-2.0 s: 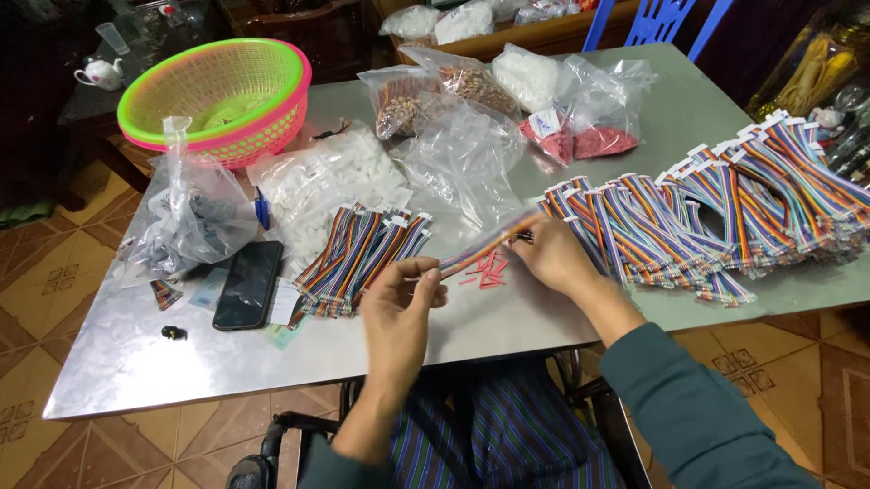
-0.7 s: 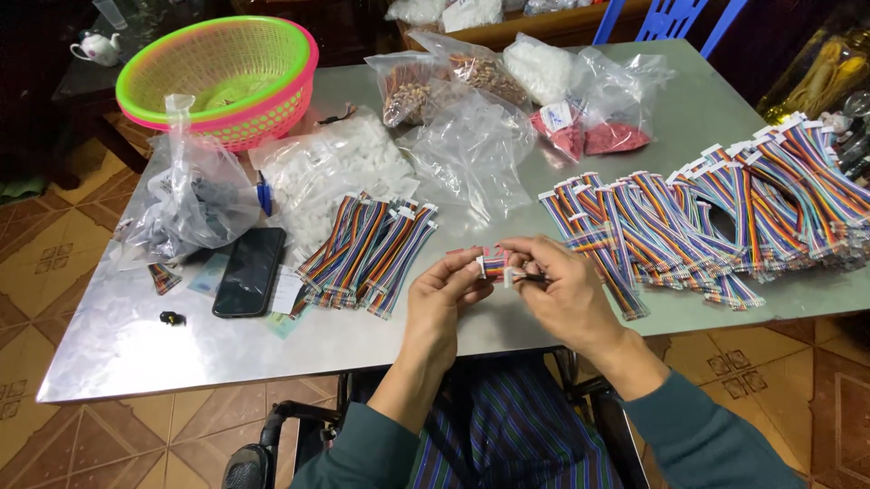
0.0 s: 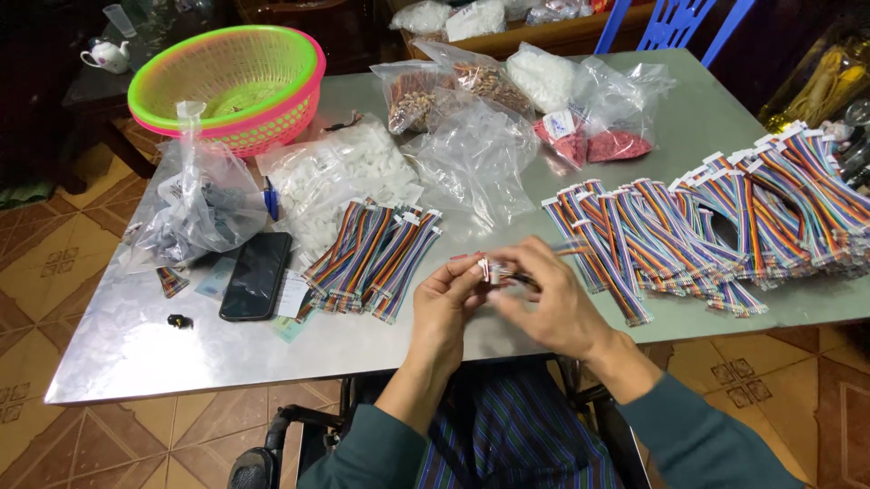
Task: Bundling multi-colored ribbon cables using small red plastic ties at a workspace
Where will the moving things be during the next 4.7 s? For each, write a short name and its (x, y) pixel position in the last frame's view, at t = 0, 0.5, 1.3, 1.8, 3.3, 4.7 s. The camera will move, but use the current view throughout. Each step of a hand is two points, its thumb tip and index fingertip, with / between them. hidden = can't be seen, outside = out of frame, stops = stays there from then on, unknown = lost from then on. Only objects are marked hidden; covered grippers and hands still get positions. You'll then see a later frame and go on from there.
rainbow ribbon cable: (546, 255) (550, 260) (547, 255) (543, 259) (415, 274) (415, 274)
rainbow ribbon cable: hidden hidden hidden hidden (454, 180) (552, 256)
small black tool with white connector tip: (514, 277) hidden hidden (514, 261) (541, 248) (512, 273)
left hand: (480, 268)/(481, 261) (496, 275)/(495, 265) (487, 272)/(485, 263) (479, 268)/(478, 258) (420, 224)/(424, 212) (487, 269)/(486, 257)
right hand: (485, 298)/(485, 259) (500, 279)/(512, 293) (499, 273)/(511, 288) (495, 283)/(503, 257) (539, 257)/(525, 243) (504, 275)/(499, 278)

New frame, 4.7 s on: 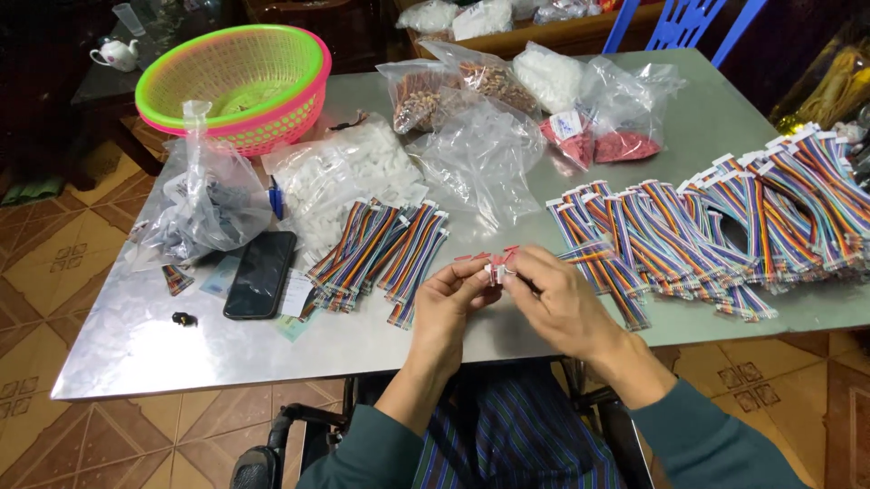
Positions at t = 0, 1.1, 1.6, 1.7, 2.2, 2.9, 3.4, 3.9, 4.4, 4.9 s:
rainbow ribbon cable: (555, 259) (540, 261) (421, 254) (420, 254) (414, 258) stops
rainbow ribbon cable: hidden hidden hidden hidden (385, 207) (503, 220) (497, 213) (541, 251) stops
small black tool with white connector tip: (514, 276) hidden (536, 249) (532, 249) (530, 248) (531, 248) (532, 246) (534, 270) (513, 281) (516, 280)
left hand: (489, 272)/(488, 259) (478, 268)/(478, 258) (432, 216)/(423, 202) (432, 210)/(425, 196) (403, 169)/(413, 162) (448, 260)/(447, 241) (453, 260)/(447, 248) (474, 266)/(472, 253) (484, 267)/(484, 252) (484, 268)/(486, 253)
right hand: (506, 278)/(501, 281) (506, 279)/(510, 271) (531, 257)/(526, 243) (526, 258)/(522, 245) (532, 253)/(529, 247) (520, 259)/(517, 248) (531, 248)/(521, 232) (526, 272)/(499, 253) (507, 279)/(493, 257) (502, 276)/(488, 260)

